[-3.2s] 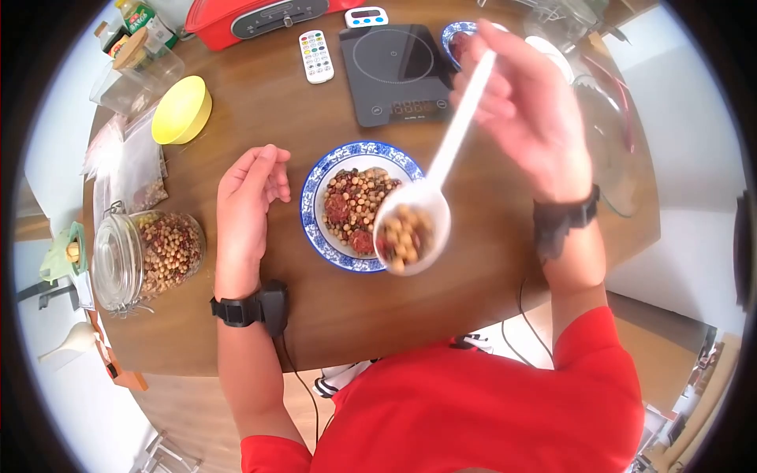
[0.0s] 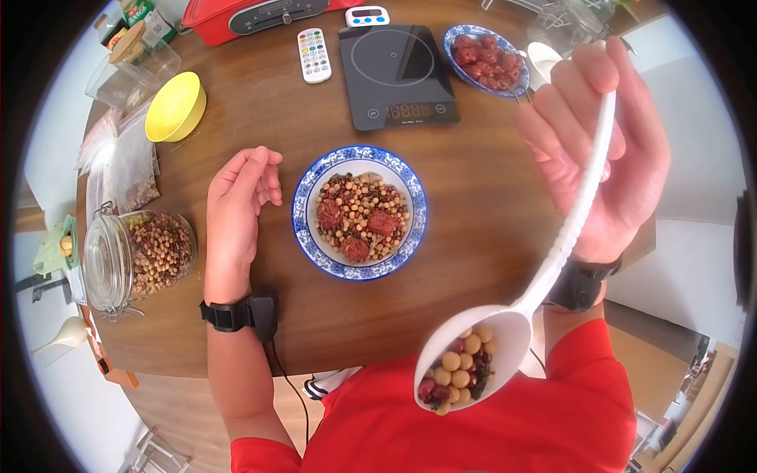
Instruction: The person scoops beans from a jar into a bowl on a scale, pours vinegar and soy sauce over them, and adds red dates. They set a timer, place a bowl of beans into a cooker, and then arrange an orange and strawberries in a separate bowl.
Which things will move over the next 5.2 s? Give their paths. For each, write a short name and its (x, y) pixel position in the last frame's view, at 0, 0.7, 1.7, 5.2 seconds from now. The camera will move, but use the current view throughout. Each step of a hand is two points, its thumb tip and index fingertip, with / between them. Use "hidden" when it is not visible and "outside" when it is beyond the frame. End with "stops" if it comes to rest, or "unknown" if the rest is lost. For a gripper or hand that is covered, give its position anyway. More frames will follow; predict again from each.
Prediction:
white plastic spoon with ring-ended handle: (544, 281) (397, 189) (397, 145) (540, 261)
right hand: (610, 51)/(619, 90) (490, 127)/(470, 134) (426, 66)/(419, 91) (617, 51)/(617, 89)

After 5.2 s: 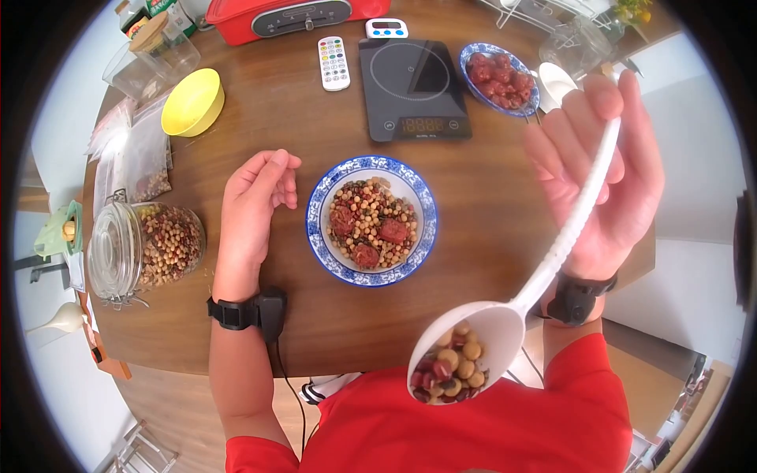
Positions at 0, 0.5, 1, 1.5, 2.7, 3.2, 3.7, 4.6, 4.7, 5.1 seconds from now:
white plastic spoon with ring-ended handle: (546, 272) (554, 280) (441, 152) (363, 289) (467, 183) (441, 241) (435, 176) (439, 179) (441, 175) (461, 197)
right hand: (625, 82)/(622, 119) (629, 86)/(628, 126) (527, 66)/(492, 91) (396, 328)/(413, 305) (520, 161)/(494, 171) (471, 272)/(470, 259) (504, 143)/(479, 154) (505, 145)/(481, 158) (507, 143)/(485, 155) (552, 143)/(525, 159)

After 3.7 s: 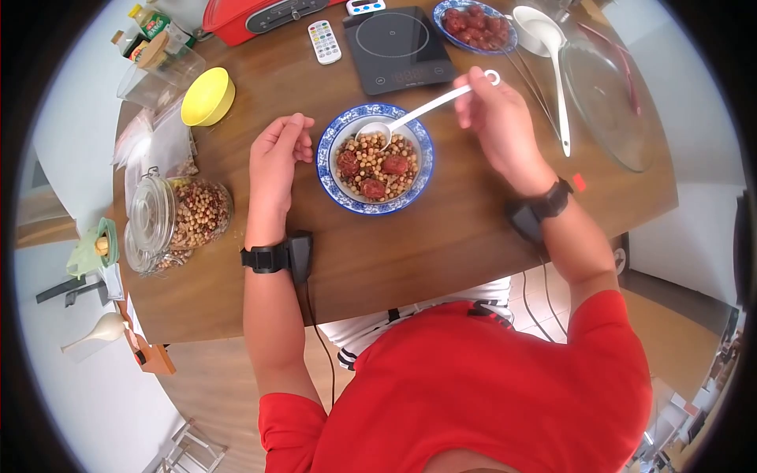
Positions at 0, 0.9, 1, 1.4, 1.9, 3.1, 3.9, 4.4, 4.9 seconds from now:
white plastic spoon with ring-ended handle: (422, 110) (426, 112) (428, 109) (446, 121) (477, 156) (440, 133) (414, 108) (411, 113) (341, 86)
blue-and-white bowl of mixed beans and dates: (375, 158) (375, 158) (375, 158) (375, 158) (375, 158) (375, 158) (375, 158) (376, 157) (328, 136)
right hand: (477, 71)/(457, 84) (476, 70)/(458, 86) (478, 69)/(462, 84) (515, 57)/(493, 75) (539, 56)/(510, 65) (539, 56)/(504, 71) (464, 82)/(450, 88) (425, 103)/(421, 116) (365, 92)/(364, 109)

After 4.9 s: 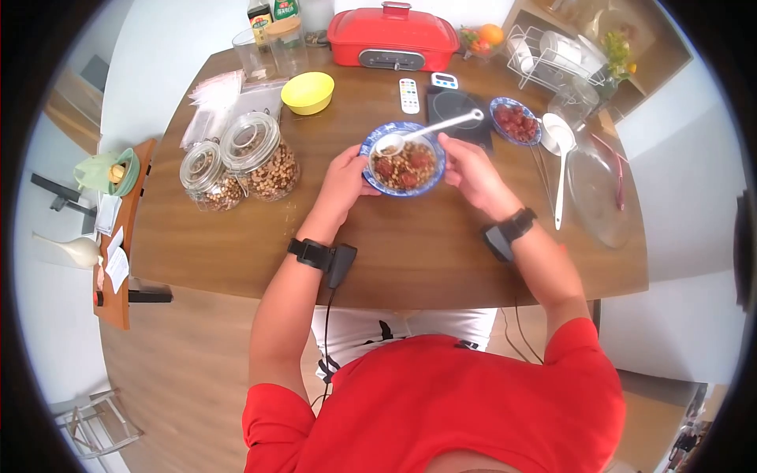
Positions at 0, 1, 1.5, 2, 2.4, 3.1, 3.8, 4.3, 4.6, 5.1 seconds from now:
white plastic spoon with ring-ended handle: (426, 130) (387, 87) stops
blue-and-white bowl of mixed beans and dates: (402, 160) (369, 113) stops
glass bowl of strawberries: (481, 44) (481, 44) (481, 44) (481, 44) (481, 44) (477, 42) (476, 40) (476, 38) (478, 27) (476, 32)
orange: (490, 34) (490, 34) (490, 34) (490, 34) (490, 34) (489, 34) (488, 34) (489, 32) (492, 21) (490, 18)
left hand: (368, 156)/(379, 149) (340, 115)/(345, 112) (385, 143)/(392, 149) (419, 157)/(423, 166) (414, 154)/(420, 162) (412, 152)/(420, 160) (413, 154)/(420, 161) (414, 155)/(420, 162) (416, 156)/(421, 161) (412, 149)/(419, 159)
right hand: (443, 139)/(436, 150) (442, 164)/(432, 172) (439, 168)/(432, 173) (506, 72)/(501, 79) (499, 47)/(499, 54) (482, 45)/(480, 38) (478, 43)/(477, 41) (479, 44)/(480, 39) (483, 33)/(483, 28) (491, 43)/(480, 38)

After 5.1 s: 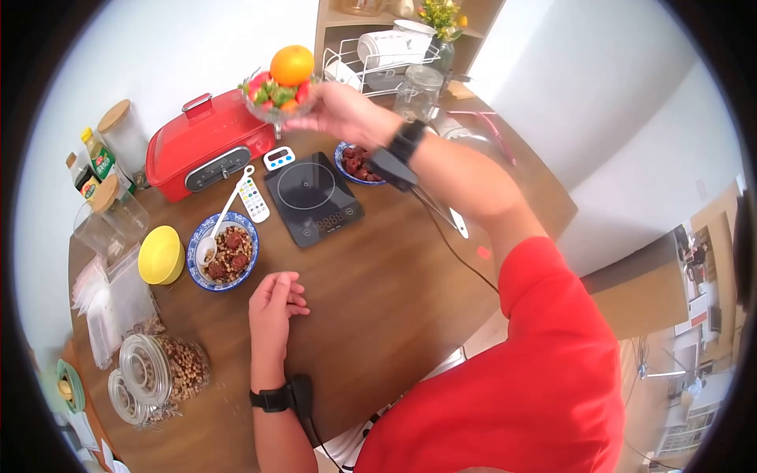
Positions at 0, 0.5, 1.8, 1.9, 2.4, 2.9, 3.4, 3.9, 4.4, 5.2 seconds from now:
glass bowl of strawberries: (280, 96) (333, 291) (324, 311) (324, 311) (323, 305) stops
orange: (292, 65) (320, 252) (308, 280) (308, 280) (310, 283) (300, 228) (301, 212) (291, 213) (271, 212) (269, 217)
left hand: (283, 275)/(296, 277) (238, 271)/(276, 255) (268, 277)/(288, 278) (262, 278)/(285, 277) (262, 284)/(281, 275) (253, 282)/(279, 276) (256, 284)/(278, 275) (308, 271)/(247, 197) (295, 249)/(243, 176) (287, 248)/(249, 173)
right hand: (304, 98)/(291, 95) (367, 279)/(340, 261) (346, 266)/(330, 234) (342, 269)/(325, 232) (331, 295)/(292, 266) (300, 222)/(286, 224) (308, 182)/(287, 202) (317, 172)/(269, 181) (298, 203)/(262, 165) (290, 235)/(259, 170)

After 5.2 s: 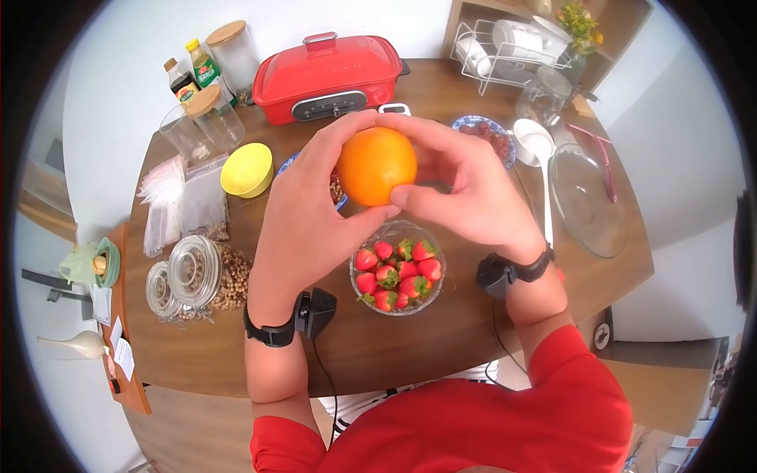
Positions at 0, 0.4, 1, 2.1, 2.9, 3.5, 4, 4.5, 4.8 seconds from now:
orange: (377, 167) (377, 164) (373, 165) (372, 157) (373, 160) (378, 159) (365, 154) (333, 140) (346, 142)
left hand: (389, 204)/(373, 119) (393, 208)/(366, 113) (378, 211)/(358, 118) (365, 193)/(360, 115) (380, 199)/(352, 116) (389, 204)/(361, 115) (377, 190)/(353, 110) (363, 178)/(314, 97) (371, 181)/(324, 100)
right hand: (398, 193)/(383, 119) (406, 188)/(385, 115) (400, 193)/(391, 117) (401, 191)/(394, 114) (398, 195)/(397, 113) (404, 173)/(377, 117) (418, 140)/(395, 108) (436, 148)/(393, 107) (424, 140)/(388, 115)

